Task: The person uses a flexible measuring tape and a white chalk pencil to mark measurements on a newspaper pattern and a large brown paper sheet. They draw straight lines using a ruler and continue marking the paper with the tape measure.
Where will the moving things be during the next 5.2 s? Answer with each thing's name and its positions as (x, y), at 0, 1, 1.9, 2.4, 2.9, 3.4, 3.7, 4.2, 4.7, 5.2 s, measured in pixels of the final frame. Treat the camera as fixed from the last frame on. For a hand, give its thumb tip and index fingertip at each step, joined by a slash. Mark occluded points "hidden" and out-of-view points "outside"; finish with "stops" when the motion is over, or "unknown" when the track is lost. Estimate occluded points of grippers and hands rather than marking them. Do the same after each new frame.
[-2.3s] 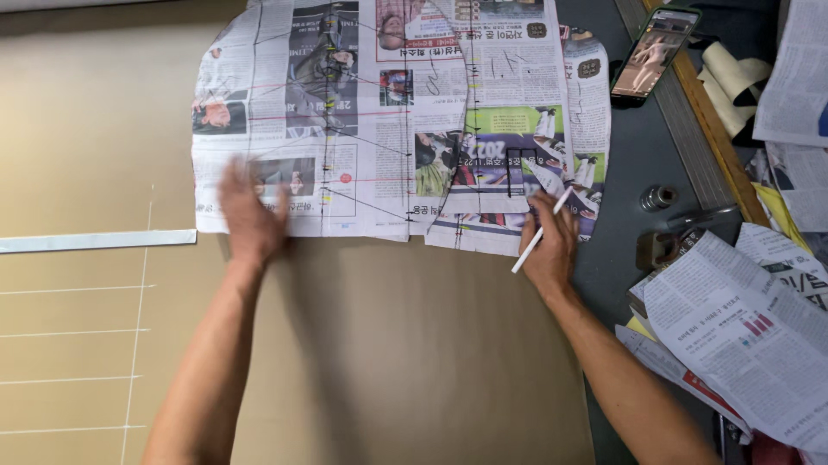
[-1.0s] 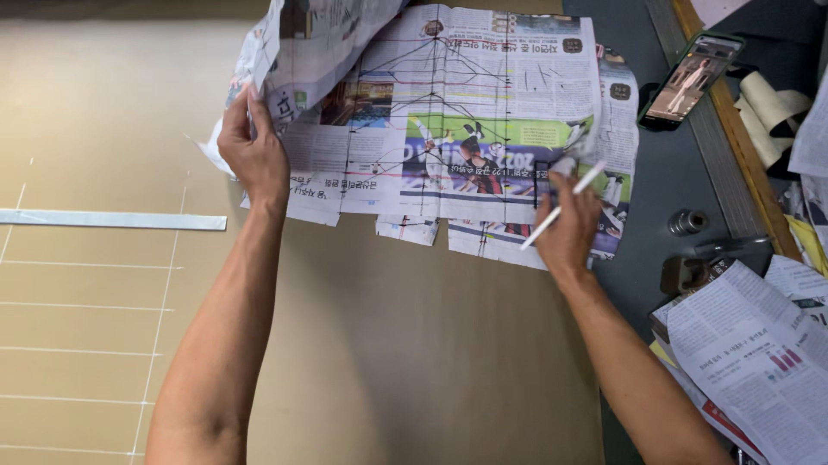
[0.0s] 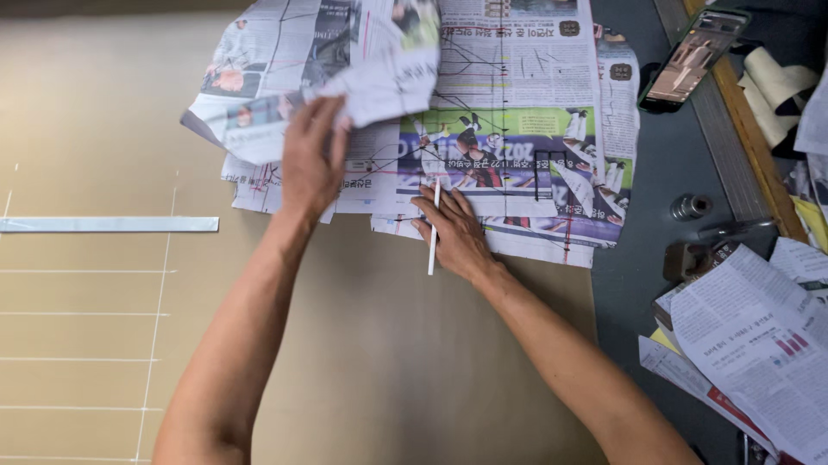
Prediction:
white chalk pencil: (433, 227) (519, 285) (442, 242) outside outside outside outside outside (498, 464) outside
newspaper pattern with portrait photos: (317, 67) (369, 106) (328, 77) (357, 177) (378, 301) stops
newspaper pattern with green sports photo and orange city photo: (472, 116) (542, 130) (443, 144) (461, 320) (390, 365) (377, 403) (393, 418) stops
left hand: (344, 125)/(339, 99) (431, 222)/(425, 184) (369, 119)/(362, 114) (372, 246)/(358, 219) (308, 422)/(290, 388) outside/(387, 449) outside outside outside outside
right hand: (415, 223)/(415, 199) (506, 274)/(507, 252) (425, 239)/(426, 213) (464, 450)/(459, 419) outside outside outside outside (469, 451)/(474, 438) (471, 460)/(478, 429)

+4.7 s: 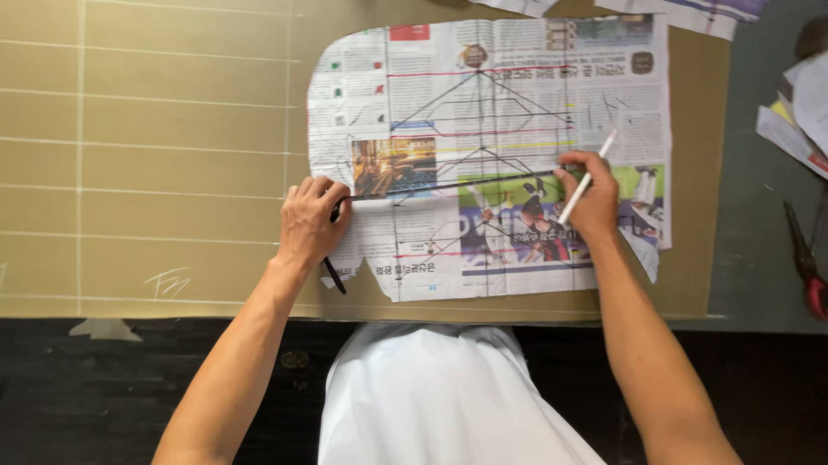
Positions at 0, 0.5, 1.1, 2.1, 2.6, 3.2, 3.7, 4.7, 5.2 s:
white chalk pencil: (587, 177) (584, 187) (585, 190) (654, 143) outside (668, 39) (629, 94) (603, 270) (575, 291)
black retractable tape measure: (335, 207) (340, 195) (341, 194) (276, 248) (278, 261) (292, 307) (212, 298) (278, 270) (277, 257)
newspaper pattern with green sports photo and orange city photo: (489, 158) (489, 158) (489, 158) (465, 154) (519, 122) outside outside stops
left hand: (346, 201)/(345, 195) (353, 192)/(354, 186) (352, 189)/(355, 182) (290, 229)/(287, 231) (288, 240)/(282, 244) (297, 289)/(288, 291) (234, 291)/(228, 287) (291, 268)/(288, 265) (293, 258)/(287, 253)
right hand: (557, 174)/(566, 158) (558, 181)/(571, 150) (559, 183)/(569, 156) (625, 140)/(654, 134) outside outside (611, 86)/(614, 85) (598, 254)/(566, 236) (533, 284)/(538, 279)

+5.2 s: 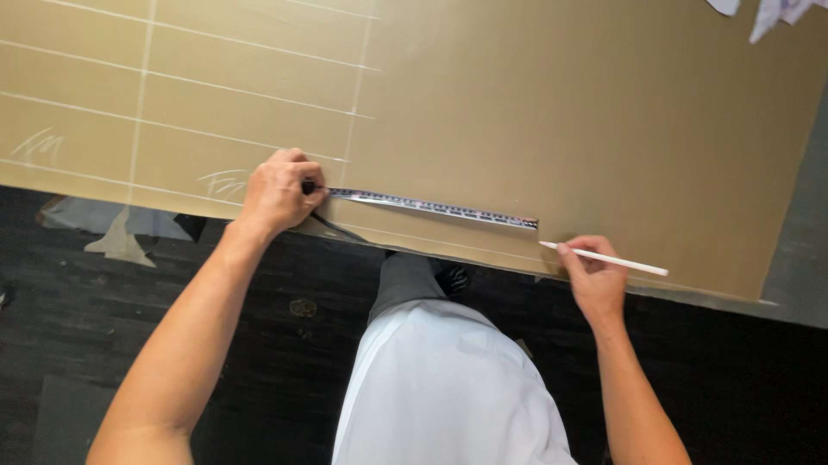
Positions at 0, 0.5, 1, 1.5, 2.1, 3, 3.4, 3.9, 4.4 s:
white chalk pencil: (604, 258) (584, 254) (583, 248) (578, 246) (753, 245) (780, 256) (780, 258) (777, 253) (766, 259)
black retractable tape measure: (309, 187) (300, 173) (296, 171) (296, 178) (489, 184) (507, 190) stops
left hand: (323, 193)/(318, 187) (317, 181)/(314, 174) (313, 182)/(311, 175) (312, 185)/(309, 179) (493, 185)/(497, 182) (515, 192)/(514, 185) (516, 197)/(514, 192) stops
right hand: (562, 248)/(568, 244) (551, 237)/(550, 221) (548, 234)/(543, 222) (547, 233)/(543, 223) (744, 217)/(741, 200) (764, 227)/(754, 214) (745, 231)/(745, 225) (739, 230)/(736, 224) (731, 234)/(729, 230)

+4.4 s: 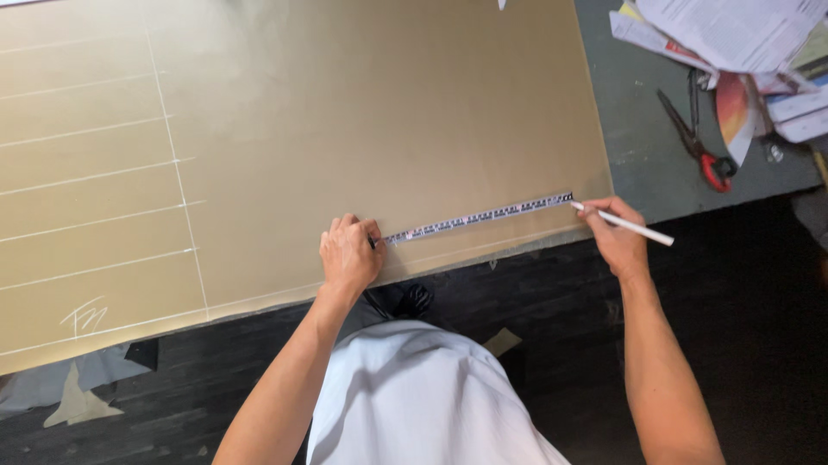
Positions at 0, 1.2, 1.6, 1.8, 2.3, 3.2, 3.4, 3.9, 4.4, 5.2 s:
white chalk pencil: (622, 223) (500, 96) (447, 38) (435, 33) (420, 38) (417, 33) (419, 35) (447, 37) outside outside
black retractable tape measure: (370, 242) (178, 66) (179, 59) (179, 63) (166, 57) (159, 57) (158, 58) (176, 55) (260, 41) (305, 16)
left hand: (380, 244)/(376, 239) (188, 71)/(183, 66) (190, 69)/(186, 62) (193, 69)/(187, 62) (182, 66)/(179, 60) (176, 67)/(173, 60) (174, 66)/(172, 59) (197, 63)/(195, 55) (277, 46)/(274, 43) (316, 34)/(312, 29)
right hand: (587, 211)/(585, 208) (470, 86)/(466, 84) (419, 33)/(414, 29) (406, 30)/(404, 25) (390, 37)/(387, 32) (386, 32)/(386, 29) (384, 37)/(384, 35) (419, 23)/(416, 14) outside outside

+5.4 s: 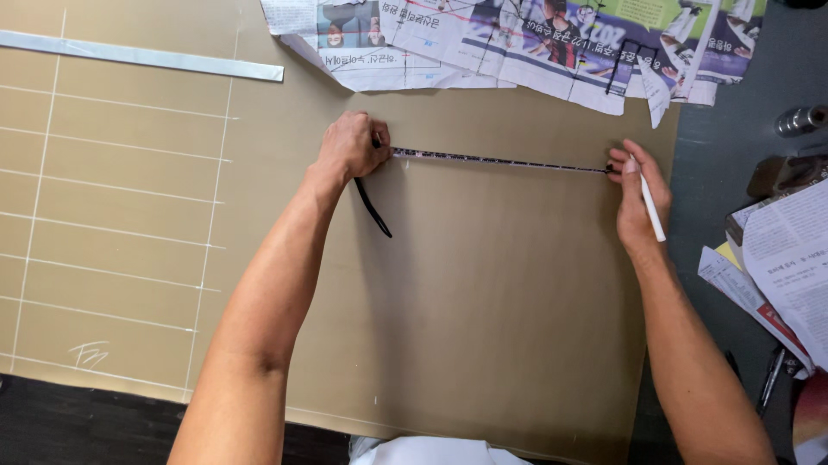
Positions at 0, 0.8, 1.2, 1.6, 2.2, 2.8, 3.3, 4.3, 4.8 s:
white chalk pencil: (647, 198) (675, 212) (665, 210) (666, 203) (673, 193) (684, 226) (685, 266) (765, 336) (588, 327)
black retractable tape measure: (378, 145) (383, 141) (382, 137) (380, 138) (379, 135) (379, 154) (389, 234) (750, 288) (779, 297)
left hand: (388, 153)/(384, 146) (386, 151)/(385, 144) (390, 153)/(386, 144) (390, 152)/(387, 144) (387, 152)/(385, 144) (396, 156)/(393, 148) (420, 237)/(409, 219) (619, 299)/(624, 294) (580, 343)/(596, 331)
right hand: (631, 162)/(627, 141) (650, 182)/(638, 170) (629, 190)/(629, 180) (630, 187)/(628, 178) (633, 183)/(627, 177) (660, 181)/(658, 164) (632, 235)/(635, 223) (743, 291)/(815, 271) (616, 375)/(657, 327)

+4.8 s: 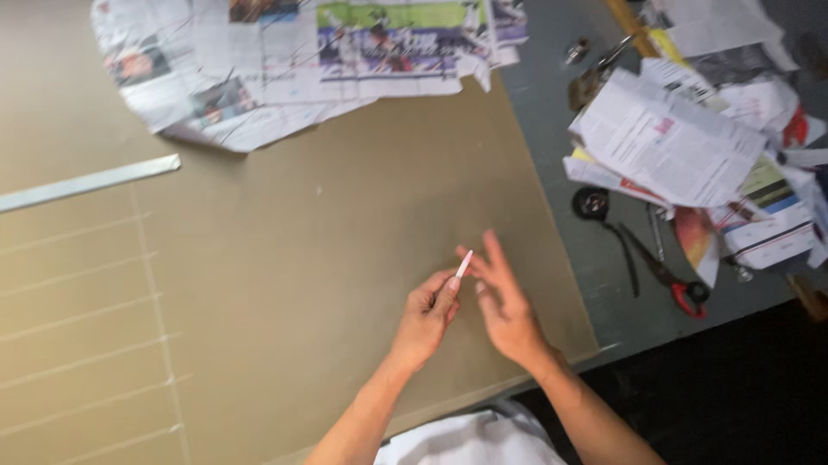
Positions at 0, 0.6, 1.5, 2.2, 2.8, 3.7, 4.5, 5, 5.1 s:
white chalk pencil: (459, 273) (365, 392) (364, 389) (455, 346) (475, 342) (508, 355) (489, 358) (494, 356) (499, 356)
left hand: (457, 284)/(468, 275) (373, 393)/(376, 369) (362, 397)/(377, 372) (459, 359)/(459, 328) (477, 355)/(480, 323) (505, 369)/(506, 350) (478, 360)/(485, 353) (473, 353)/(478, 350) (472, 353)/(478, 348)
right hand: (486, 292)/(485, 243) (385, 367)/(387, 367) (376, 394)/(373, 394) (463, 344)/(459, 339) (483, 337)/(478, 334) (519, 375)/(503, 368) (501, 371)/(482, 363) (508, 364)/(496, 353) (506, 369)/(499, 354)

